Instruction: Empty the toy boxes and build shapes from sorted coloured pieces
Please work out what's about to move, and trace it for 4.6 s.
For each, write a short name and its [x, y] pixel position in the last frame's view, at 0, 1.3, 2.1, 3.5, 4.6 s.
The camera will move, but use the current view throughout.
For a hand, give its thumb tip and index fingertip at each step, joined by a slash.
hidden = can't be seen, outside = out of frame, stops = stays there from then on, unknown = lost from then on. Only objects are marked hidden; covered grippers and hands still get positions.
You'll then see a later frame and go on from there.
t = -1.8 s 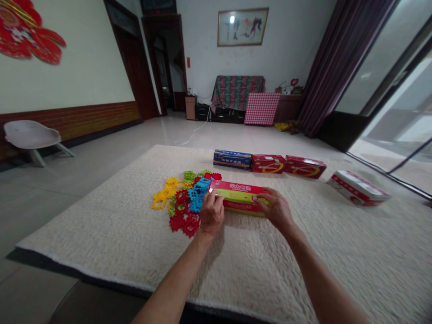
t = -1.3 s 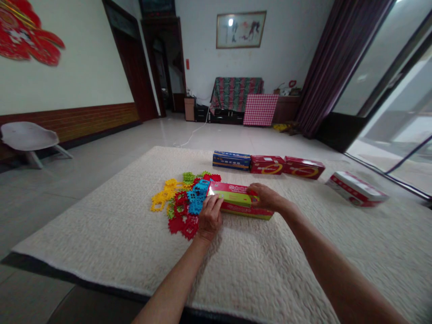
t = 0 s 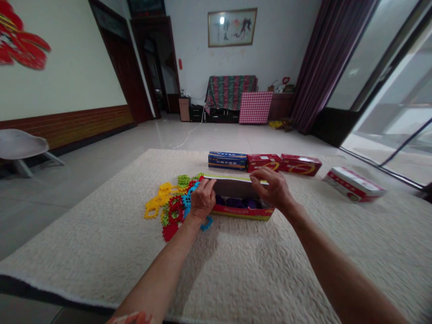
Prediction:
red and lime-green toy box: [238, 200] [239, 202] [238, 204] [236, 203] [219, 178]
bunch of purple building pieces: [236, 202] [236, 202] [236, 202] [236, 202] [218, 186]
left hand: [209, 188]/[216, 179] [211, 189]/[214, 186] [212, 190]/[214, 187] [205, 189]/[211, 183] [190, 176]/[192, 168]
right hand: [253, 179]/[250, 181] [267, 197]/[253, 186] [263, 195]/[259, 187] [267, 196]/[263, 193] [248, 188]/[243, 179]

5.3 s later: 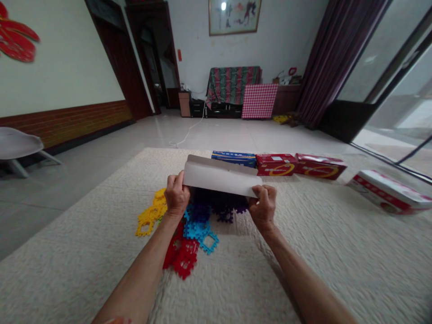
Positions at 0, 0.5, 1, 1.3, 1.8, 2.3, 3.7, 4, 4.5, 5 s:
red and lime-green toy box: [221, 177] [215, 165] [262, 202] [293, 228] [293, 238] [302, 237] [303, 245] stops
bunch of purple building pieces: [223, 203] [208, 213] stops
left hand: [181, 183]/[183, 171] [175, 170]/[177, 159] [216, 189]/[220, 182] [243, 211]/[246, 204] [241, 206]/[244, 205] [239, 194]/[245, 194] [257, 228]/[255, 220] [254, 229]/[253, 221] [253, 227]/[247, 217] [253, 218]/[248, 211]
right hand: [257, 197]/[252, 188] [252, 179]/[248, 170] [308, 203]/[297, 189] [347, 226]/[334, 209] [341, 217]/[335, 215] [396, 215]/[354, 205] [362, 240]/[351, 227] [366, 248]/[353, 233] [379, 252]/[367, 239] [377, 243]/[364, 231]

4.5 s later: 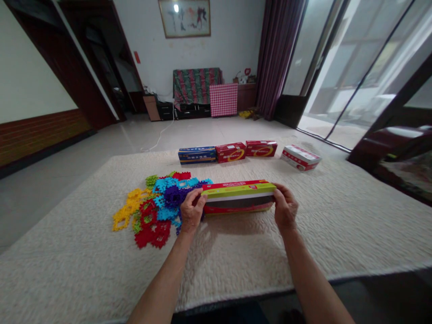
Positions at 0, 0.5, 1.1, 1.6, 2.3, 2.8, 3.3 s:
red and lime-green toy box: [238, 197] [238, 197] [237, 192] [236, 188] stops
left hand: [204, 195]/[202, 191] [204, 189]/[203, 187] [202, 176]/[203, 179] [202, 168]/[203, 175] [204, 185]/[205, 185] [204, 185]/[206, 185] [205, 193]/[206, 192]
right hand: [275, 190]/[273, 185] [274, 185]/[272, 181] [268, 172]/[266, 172] unknown

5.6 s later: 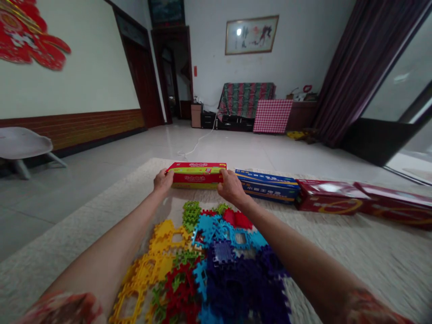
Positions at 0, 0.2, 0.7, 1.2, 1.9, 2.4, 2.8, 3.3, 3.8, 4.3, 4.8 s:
bunch of purple building pieces: [242, 279] [242, 279] [242, 279] [256, 314] [238, 275] [231, 270] [222, 268] [212, 259] [195, 257] [197, 295] [172, 274]
pile of multicoloured building pieces: [187, 261] [187, 261] [187, 261] [184, 284] [180, 267] [180, 269] [171, 274] [158, 266] [159, 258] [150, 253] [148, 277]
left hand: [172, 171]/[171, 171] [174, 172]/[170, 168] [213, 251]/[216, 238] outside outside/[253, 323] outside/[265, 318] outside/[245, 300] [219, 304]/[216, 265] [267, 245]/[259, 226] [231, 237]/[228, 233] [151, 223]/[157, 220]
right hand: [221, 184]/[218, 175] [224, 187]/[220, 174] [277, 246]/[271, 235] [297, 276]/[293, 255] [279, 273]/[280, 252] [262, 272]/[259, 249] [259, 294]/[247, 259] [285, 274]/[273, 249] [275, 277]/[268, 253] [228, 293]/[231, 255] [177, 298]/[194, 242]

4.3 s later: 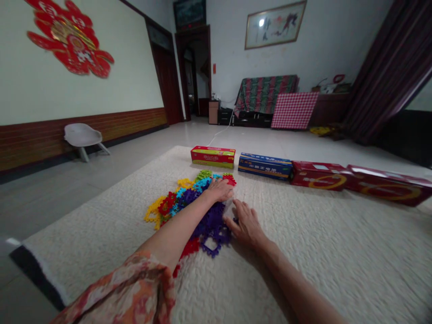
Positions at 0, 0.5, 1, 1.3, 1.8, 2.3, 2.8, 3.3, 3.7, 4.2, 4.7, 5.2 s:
bunch of purple building pieces: [208, 221] [193, 210] [182, 201] [181, 200] [184, 201] [177, 196] [178, 194] [179, 188] [179, 183] [178, 188] stops
pile of multicoloured building pieces: [179, 200] [175, 215] [166, 210] [164, 211] [167, 210] [156, 196] [163, 196] [169, 192] [170, 188] [170, 191] stops
left hand: [233, 192]/[232, 192] [181, 179]/[183, 180] [164, 173]/[167, 178] [160, 173]/[163, 177] [170, 175]/[173, 172] [179, 219]/[179, 208] [167, 218]/[158, 203] [155, 191]/[149, 185] [152, 182]/[151, 178] [149, 179]/[149, 176] [150, 181]/[149, 178] [150, 181]/[149, 180]
right hand: [227, 216]/[232, 201] [196, 215]/[207, 192] [179, 196]/[186, 179] [187, 180]/[190, 171] [202, 176]/[207, 172] [192, 241]/[200, 211] [166, 265]/[179, 219] [158, 234]/[171, 198] [153, 221]/[162, 192] [196, 183]/[203, 175] [190, 189]/[193, 182] [197, 185]/[203, 179]

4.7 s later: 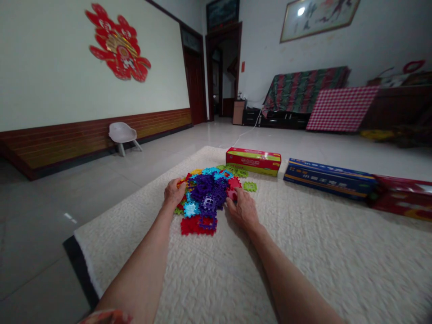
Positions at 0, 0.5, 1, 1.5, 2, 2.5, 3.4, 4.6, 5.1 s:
bunch of purple building pieces: [208, 193] [206, 194] [206, 194] [206, 194] [209, 199] [219, 199] [206, 199] [214, 212] [214, 212]
pile of multicoloured building pieces: [202, 197] [200, 197] [200, 197] [216, 187] [217, 190] [210, 193] [224, 203] [234, 221] [244, 227]
left hand: [184, 183]/[182, 179] [184, 184]/[182, 182] [186, 176]/[181, 174] [226, 167]/[219, 163] [230, 175]/[229, 174] [243, 173]/[241, 170] [214, 170]/[212, 170] [299, 194]/[296, 194] [348, 203]/[345, 202]
right hand: [229, 199]/[232, 190] [237, 195]/[243, 188] [290, 218]/[285, 214] [273, 202]/[267, 201] [275, 200]/[269, 197] [277, 197]/[272, 194] [268, 197]/[273, 187] [320, 226]/[320, 218] [399, 256]/[406, 237]

